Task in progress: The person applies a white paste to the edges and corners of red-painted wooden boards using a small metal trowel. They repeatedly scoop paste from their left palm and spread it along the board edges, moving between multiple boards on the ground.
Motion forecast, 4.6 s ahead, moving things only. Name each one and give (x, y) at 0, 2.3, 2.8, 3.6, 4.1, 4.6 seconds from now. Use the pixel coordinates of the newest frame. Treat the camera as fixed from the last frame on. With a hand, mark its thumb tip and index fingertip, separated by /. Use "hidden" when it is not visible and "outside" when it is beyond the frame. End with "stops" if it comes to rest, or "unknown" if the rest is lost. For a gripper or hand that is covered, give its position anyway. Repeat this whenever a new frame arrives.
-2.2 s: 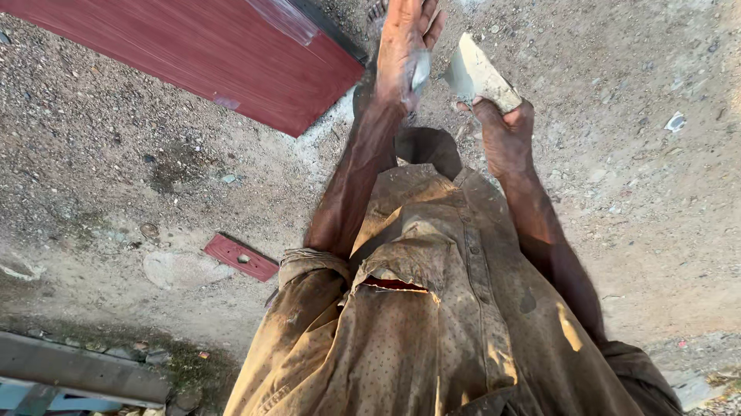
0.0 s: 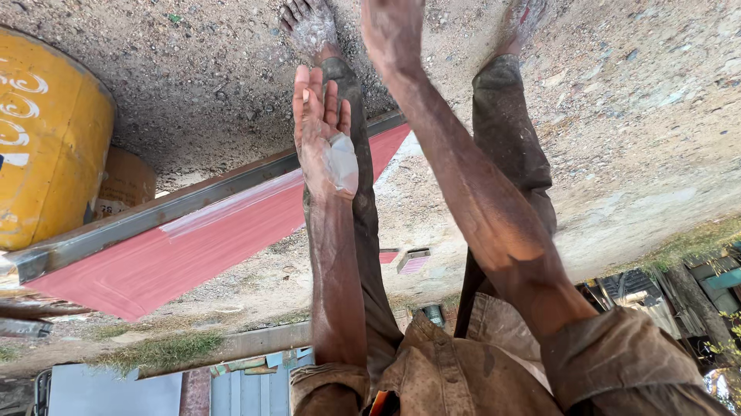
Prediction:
flat metal putty scraper: hidden hidden (389, 81) (558, 96) outside (539, 121)
left hand: (308, 98)/(301, 72) (298, 81)/(329, 39) (277, 72)/(314, 34) (501, 50)/outside (500, 168)/outside (339, 122)/outside
right hand: (388, 12)/outside outside (394, 87)/(380, 49) (559, 120)/(540, 109) outside (632, 151)/(585, 127)

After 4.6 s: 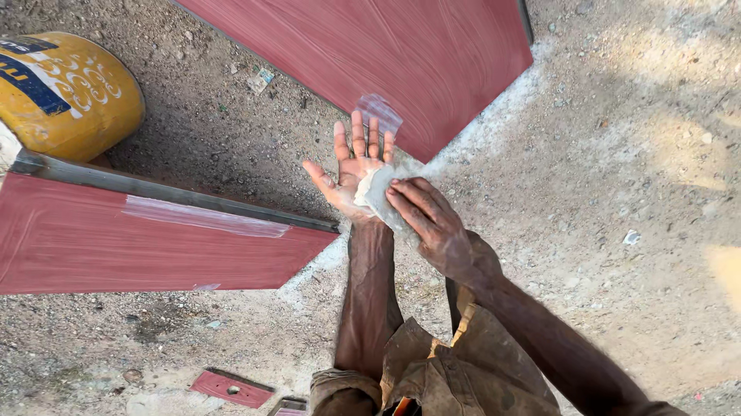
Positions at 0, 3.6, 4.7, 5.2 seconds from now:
left hand: (303, 165)/(339, 118) (425, 124)/(420, 107) (430, 129)/(428, 118) (435, 132)/(434, 121)

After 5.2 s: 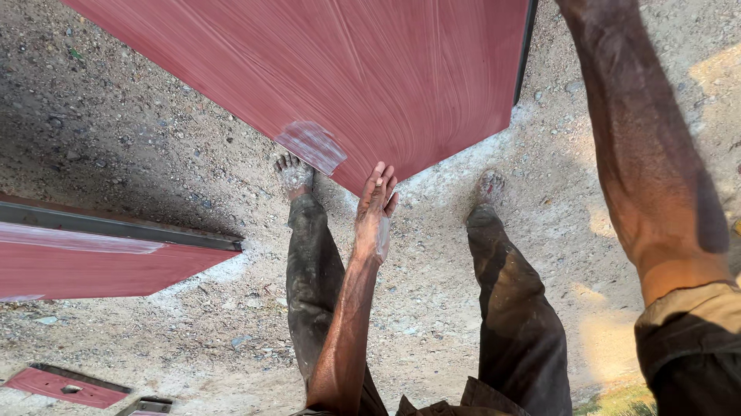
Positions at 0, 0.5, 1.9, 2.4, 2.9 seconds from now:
left hand: (378, 186)/(381, 166) (366, 186)/(369, 162) (376, 189)/(376, 168) (381, 207)/(380, 183) (377, 206)/(376, 183)

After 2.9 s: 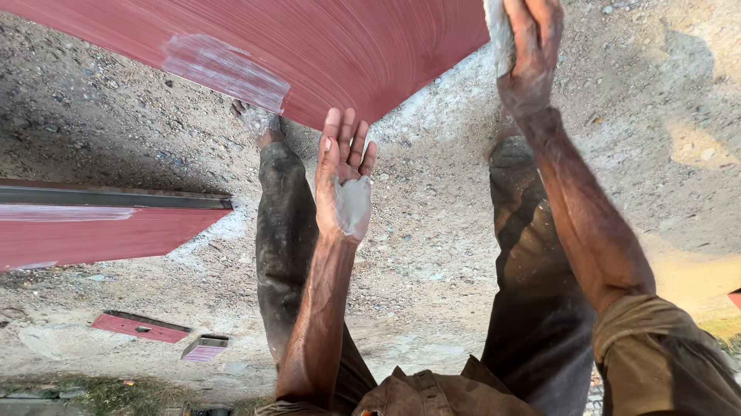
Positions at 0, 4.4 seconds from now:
left hand: (328, 142)/(334, 111) (279, 147)/(311, 101)

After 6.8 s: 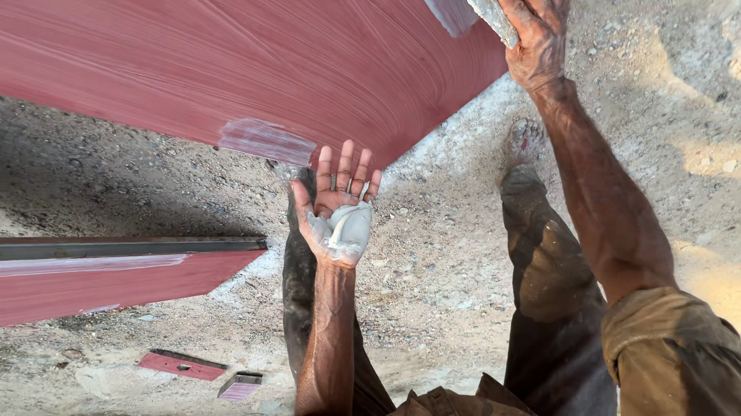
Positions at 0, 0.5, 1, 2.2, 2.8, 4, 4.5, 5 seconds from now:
left hand: (288, 185)/(328, 146) (280, 167)/(311, 125) (200, 187)/(220, 117) unknown

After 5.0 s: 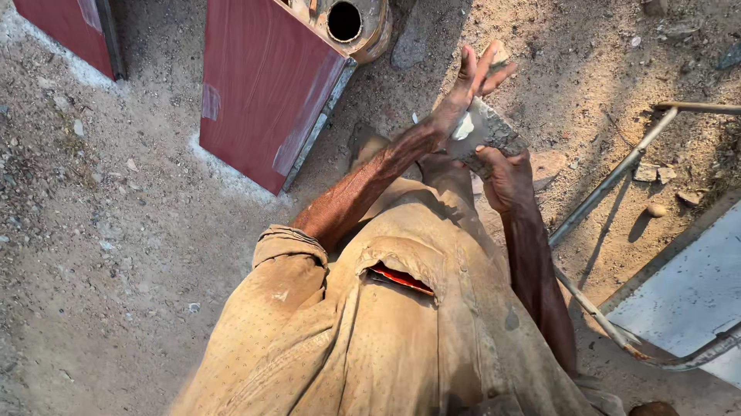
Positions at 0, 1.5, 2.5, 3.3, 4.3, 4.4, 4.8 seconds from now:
flat metal putty scraper: (484, 134) outside outside outside outside outside outside
left hand: (462, 63)/(495, 43) outside outside outside outside outside outside
right hand: (481, 152)/(477, 145) outside outside outside outside outside outside

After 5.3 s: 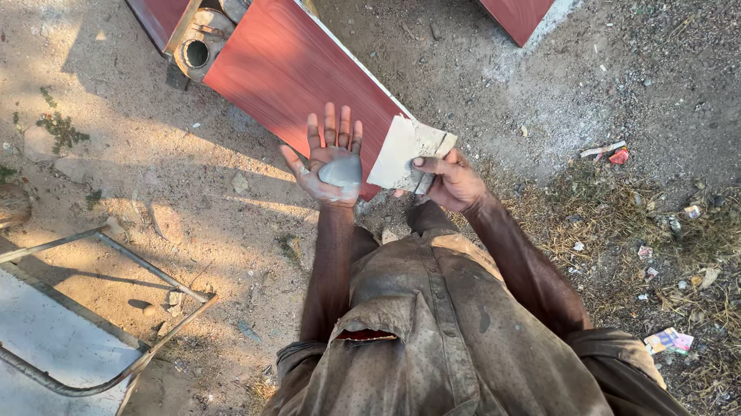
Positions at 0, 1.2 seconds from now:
flat metal putty scraper: (410, 154) (338, 222)
left hand: (279, 149)/(312, 110) (215, 267)/(231, 226)
right hand: (422, 170)/(411, 152) (345, 230)/(351, 228)

